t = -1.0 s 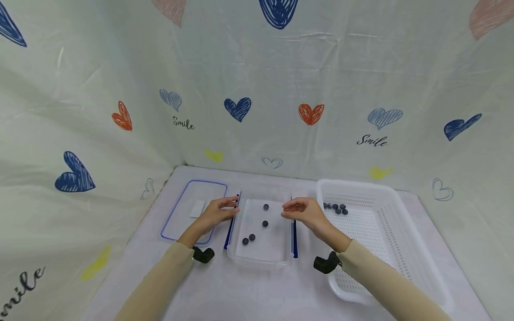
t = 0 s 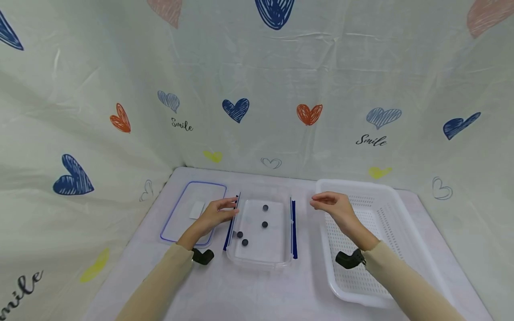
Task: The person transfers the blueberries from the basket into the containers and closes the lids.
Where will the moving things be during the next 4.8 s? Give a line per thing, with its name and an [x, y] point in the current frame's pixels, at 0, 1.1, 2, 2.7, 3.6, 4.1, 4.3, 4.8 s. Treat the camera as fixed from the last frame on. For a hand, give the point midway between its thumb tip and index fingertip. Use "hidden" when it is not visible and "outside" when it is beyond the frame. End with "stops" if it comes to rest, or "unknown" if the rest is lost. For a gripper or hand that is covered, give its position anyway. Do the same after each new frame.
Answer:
right hand: [311, 203] [342, 201] [348, 206] [346, 210] [344, 213] [346, 213] [347, 211] [349, 207]

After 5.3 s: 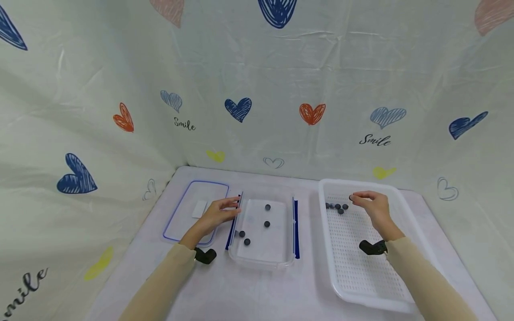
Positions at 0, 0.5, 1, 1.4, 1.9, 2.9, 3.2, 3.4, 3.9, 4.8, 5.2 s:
blueberry: [351, 197] [343, 192] [322, 192] [308, 195] [291, 206] [267, 244] stops
right hand: [353, 197] [344, 191] [322, 191] [307, 195] [290, 206] [284, 212] [295, 205] [301, 202] [318, 197] [338, 197] [341, 201]

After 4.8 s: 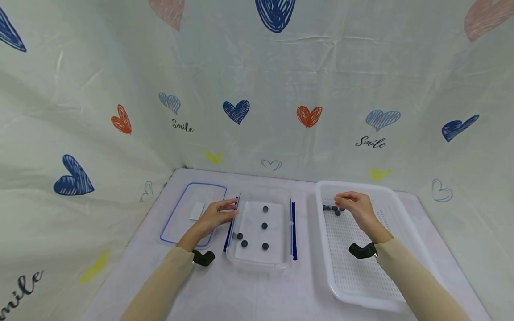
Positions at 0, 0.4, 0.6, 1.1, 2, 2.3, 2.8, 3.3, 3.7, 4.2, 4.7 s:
blueberry: [337, 212] [337, 212] [337, 212] [337, 212] [338, 212] [338, 212] [339, 212] [338, 212] [341, 212] [343, 206] [337, 199]
right hand: [335, 199] [338, 202] [339, 204] [340, 209] [338, 215] [337, 215] [337, 215] [338, 215] [342, 213] [345, 207] [338, 200]

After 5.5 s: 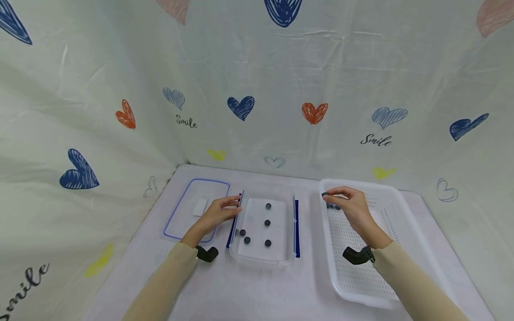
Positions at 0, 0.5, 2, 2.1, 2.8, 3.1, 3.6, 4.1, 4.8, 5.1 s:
blueberry: [324, 195] [304, 198] [280, 210] [273, 215] stops
right hand: [323, 196] [303, 200] [282, 207] [282, 207] [296, 196] [307, 190] [327, 189] [337, 193] [345, 203] [345, 205]

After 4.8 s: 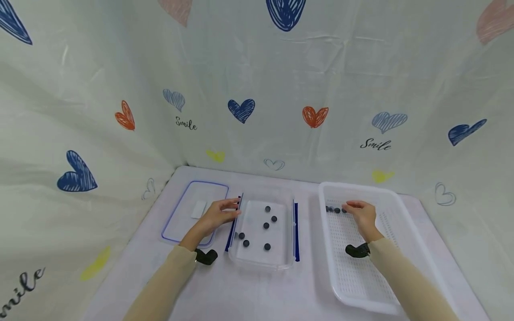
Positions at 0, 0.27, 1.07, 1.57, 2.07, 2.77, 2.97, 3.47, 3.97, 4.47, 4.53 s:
blueberry: [345, 210] [345, 210] [342, 210] [347, 208] [352, 201] [350, 195] [347, 194] [334, 191] [316, 190] [297, 197] [295, 197]
right hand: [345, 206] [345, 208] [344, 211] [348, 209] [352, 201] [351, 195] [349, 194] [336, 192] [318, 191] [300, 197] [298, 198]

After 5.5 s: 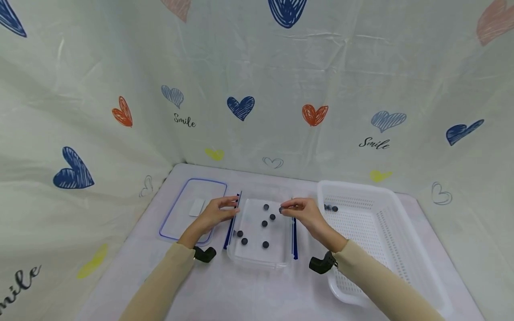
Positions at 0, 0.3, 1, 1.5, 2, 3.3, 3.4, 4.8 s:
blueberry: [281, 210] [255, 231] stops
right hand: [280, 211] [279, 213] [300, 197] [321, 191] [332, 196] [335, 210] stops

